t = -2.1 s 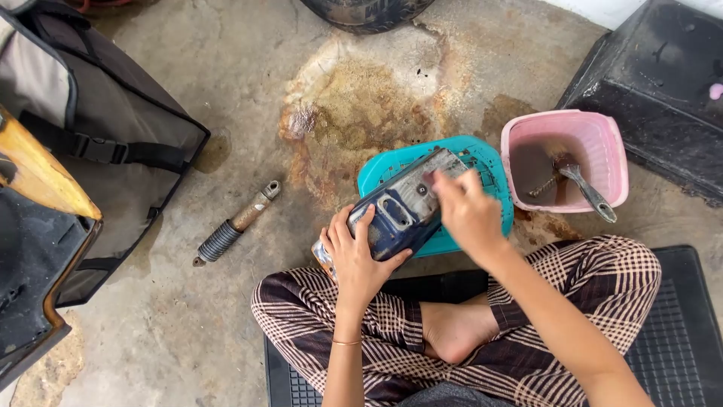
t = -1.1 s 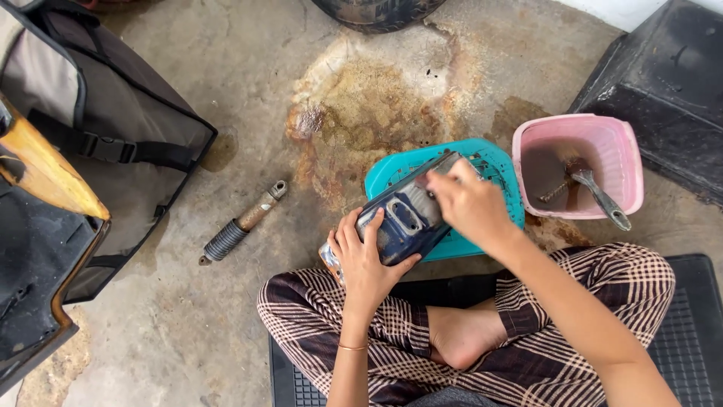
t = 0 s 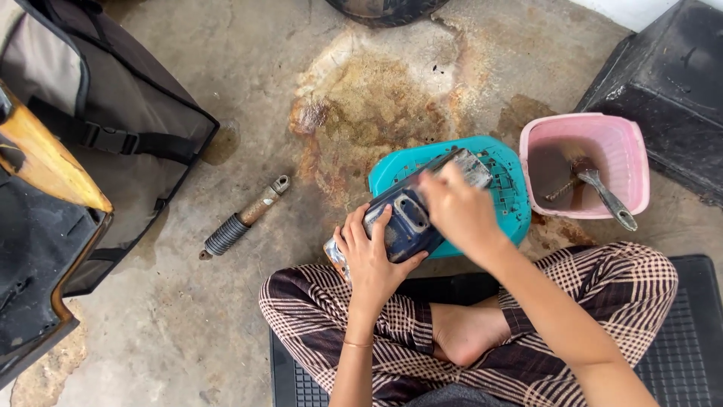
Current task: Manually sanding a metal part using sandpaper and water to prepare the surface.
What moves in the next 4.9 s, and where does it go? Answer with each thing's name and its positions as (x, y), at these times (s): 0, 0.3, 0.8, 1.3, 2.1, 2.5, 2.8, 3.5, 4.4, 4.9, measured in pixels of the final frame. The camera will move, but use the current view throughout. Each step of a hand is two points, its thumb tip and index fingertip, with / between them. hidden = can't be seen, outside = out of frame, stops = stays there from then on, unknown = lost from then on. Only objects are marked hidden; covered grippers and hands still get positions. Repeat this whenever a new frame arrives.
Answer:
folded brown sandpaper: (416, 181) (406, 191) (461, 147) (435, 168) (449, 151) (443, 158) (450, 152) (461, 148) (455, 165) (456, 166)
right hand: (420, 187)/(422, 180) (412, 197)/(411, 189) (466, 149)/(472, 147) (440, 174)/(441, 172) (455, 153)/(460, 149) (444, 161)/(450, 158) (456, 154)/(460, 150) (466, 152)/(469, 147) (460, 168)/(461, 164) (460, 172)/(461, 166)

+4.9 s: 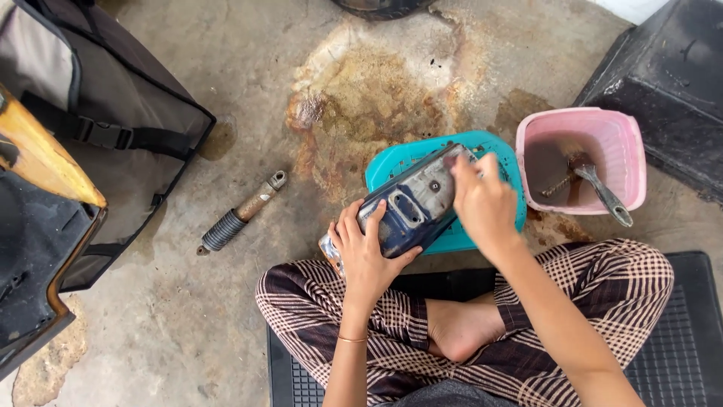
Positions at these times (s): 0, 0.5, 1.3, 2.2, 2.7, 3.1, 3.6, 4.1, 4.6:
folded brown sandpaper: (450, 162) (441, 181) (466, 173) (448, 194) (431, 217) (439, 202) (467, 174) (450, 192) (430, 213)
right hand: (453, 168)/(455, 162) (449, 188)/(447, 179) (471, 178)/(471, 173) (453, 202)/(452, 191) (439, 226)/(436, 214) (446, 211)/(444, 201) (477, 181)/(474, 170) (457, 201)/(456, 189) (440, 223)/(436, 211)

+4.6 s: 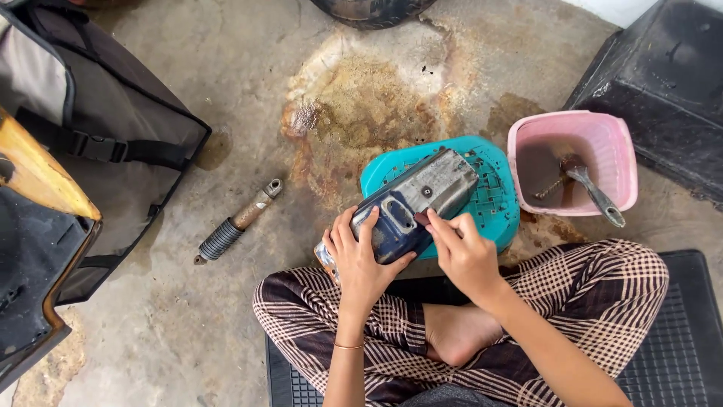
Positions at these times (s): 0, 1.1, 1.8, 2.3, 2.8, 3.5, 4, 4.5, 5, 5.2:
folded brown sandpaper: (423, 218) (445, 187) (449, 183) (438, 196) (427, 213) (426, 209) (441, 198) (444, 194) (433, 207) (451, 186)
right hand: (433, 228)/(428, 216) (452, 197)/(451, 187) (457, 191)/(456, 181) (442, 206)/(443, 194) (435, 224)/(432, 210) (434, 221)/(432, 208) (449, 206)/(446, 192) (447, 203)/(447, 191) (440, 216)/(438, 203) (454, 196)/(454, 185)

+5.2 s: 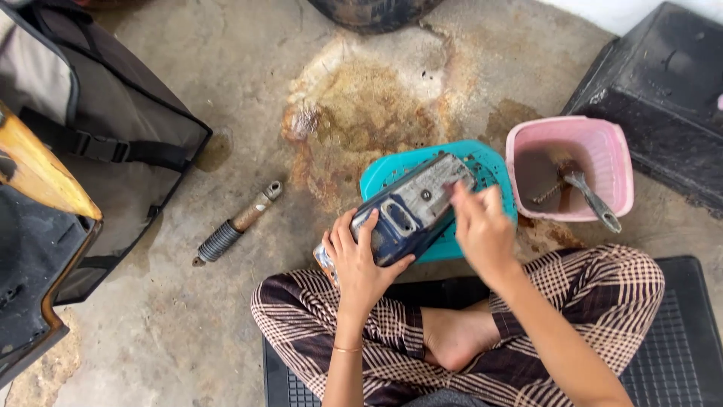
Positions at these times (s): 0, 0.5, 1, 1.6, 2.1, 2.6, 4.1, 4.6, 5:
folded brown sandpaper: (450, 189) (419, 218) (464, 174) (448, 175) (428, 175) (390, 194) (426, 218) (440, 213) (438, 216)
right hand: (452, 199)/(453, 188) (428, 227)/(424, 214) (473, 180)/(471, 168) (450, 184)/(451, 177) (430, 183)/(428, 178) (398, 201)/(394, 195) (437, 230)/(432, 216) (450, 222)/(449, 209) (446, 223)/(445, 211)

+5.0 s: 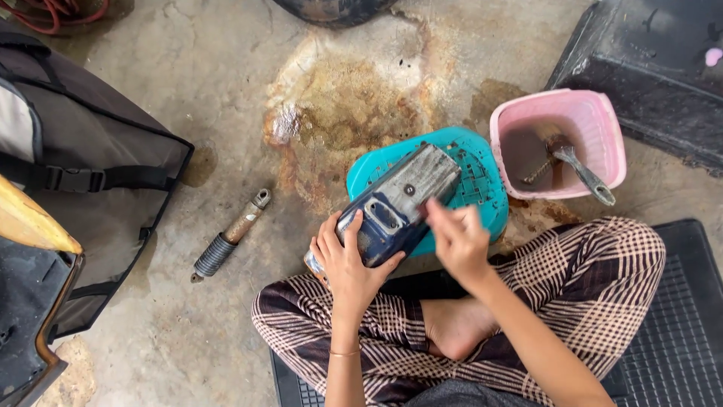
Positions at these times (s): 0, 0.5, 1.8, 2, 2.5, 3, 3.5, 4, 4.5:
blue and bare-metal fender: (382, 210) (382, 210) (386, 218) (381, 224) (364, 183) (388, 194) (417, 217) (419, 219) (424, 217)
folded brown sandpaper: (424, 209) (449, 180) (465, 161) (462, 166) (477, 132) (497, 152) (523, 155) (464, 176) (461, 174)
left hand: (401, 254)/(358, 212) (402, 255)/(358, 212) (307, 255)/(325, 254) (304, 262)/(311, 255) (282, 228)/(293, 233) (316, 247)/(321, 251) (346, 266)/(350, 267) (338, 289)/(315, 257) (428, 191)/(404, 182)
right hand: (432, 216)/(430, 204) (459, 189)/(457, 174) (457, 164)/(459, 160) (454, 173)/(454, 170) (472, 137)/(467, 142) (495, 158)/(486, 159) (521, 152)/(517, 142) (454, 178)/(459, 161) (451, 180)/(459, 161)

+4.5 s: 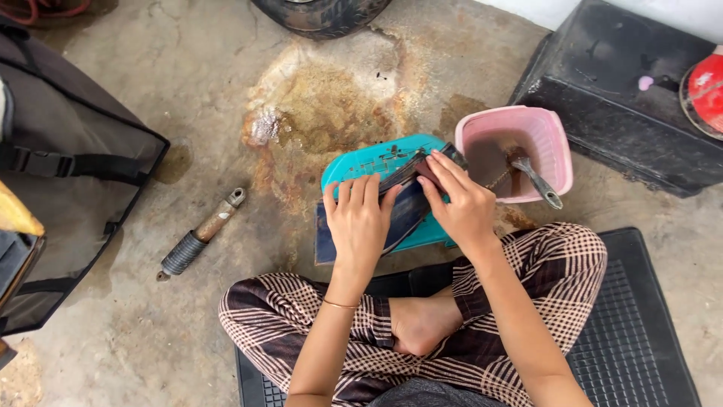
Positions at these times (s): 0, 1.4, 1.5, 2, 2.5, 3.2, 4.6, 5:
blue and bare-metal fender: (393, 210) (400, 200) (398, 197) (397, 196) (395, 201) (393, 199) (404, 199) (404, 197)
folded brown sandpaper: (427, 171) (434, 175) (419, 188) (444, 154) (423, 180) (438, 179) (501, 126) (509, 146)
left hand: (398, 186)/(376, 177) (400, 176)/(384, 186) stops
right hand: (419, 176)/(426, 159) (440, 188)/(437, 174) (431, 199)/(427, 185) (449, 169)/(444, 154) (429, 190)/(425, 179) (441, 187)/(438, 186) (503, 133)/(503, 124) (503, 147)/(508, 142)

